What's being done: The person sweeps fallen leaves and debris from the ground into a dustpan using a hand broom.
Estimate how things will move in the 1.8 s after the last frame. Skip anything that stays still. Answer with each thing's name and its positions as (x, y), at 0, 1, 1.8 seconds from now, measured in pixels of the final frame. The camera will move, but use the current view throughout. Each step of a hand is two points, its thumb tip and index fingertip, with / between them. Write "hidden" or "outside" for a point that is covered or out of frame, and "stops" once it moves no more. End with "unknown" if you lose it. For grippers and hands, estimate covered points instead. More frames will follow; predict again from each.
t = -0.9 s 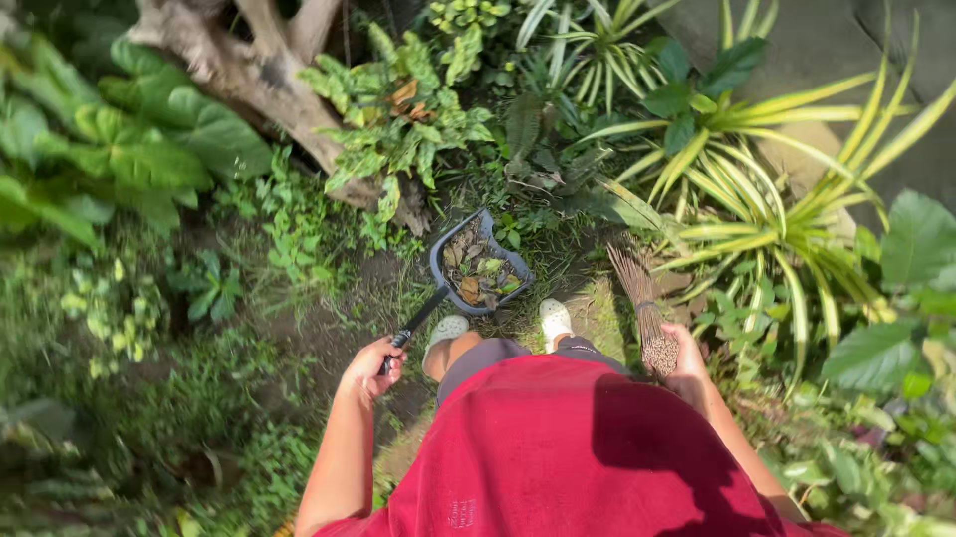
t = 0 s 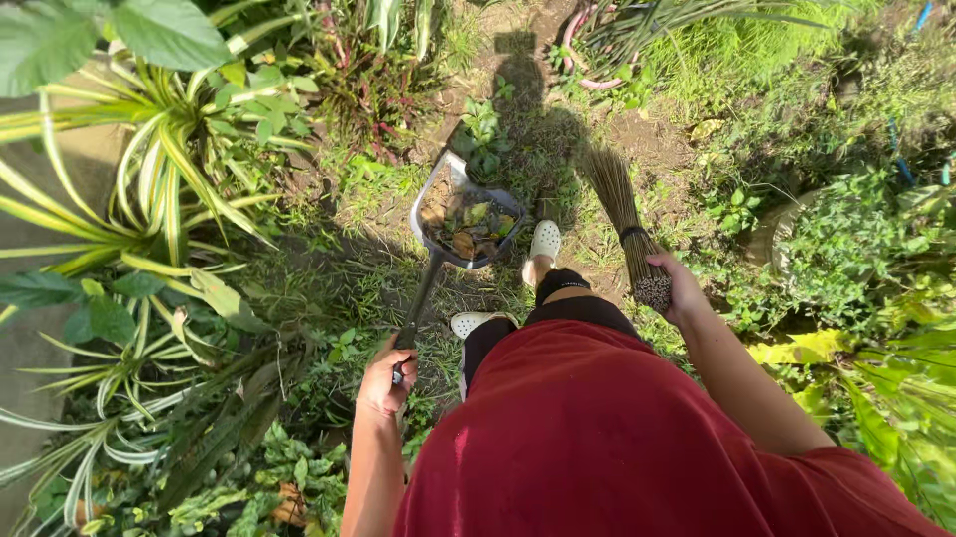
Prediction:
long-handled dustpan with leaves: (465, 221) outside outside
brown stick hand broom: (629, 231) (626, 45) outside
left hand: (405, 353)/(401, 332) outside outside
right hand: (652, 261)/(649, 245) (662, 34)/(625, 36) outside

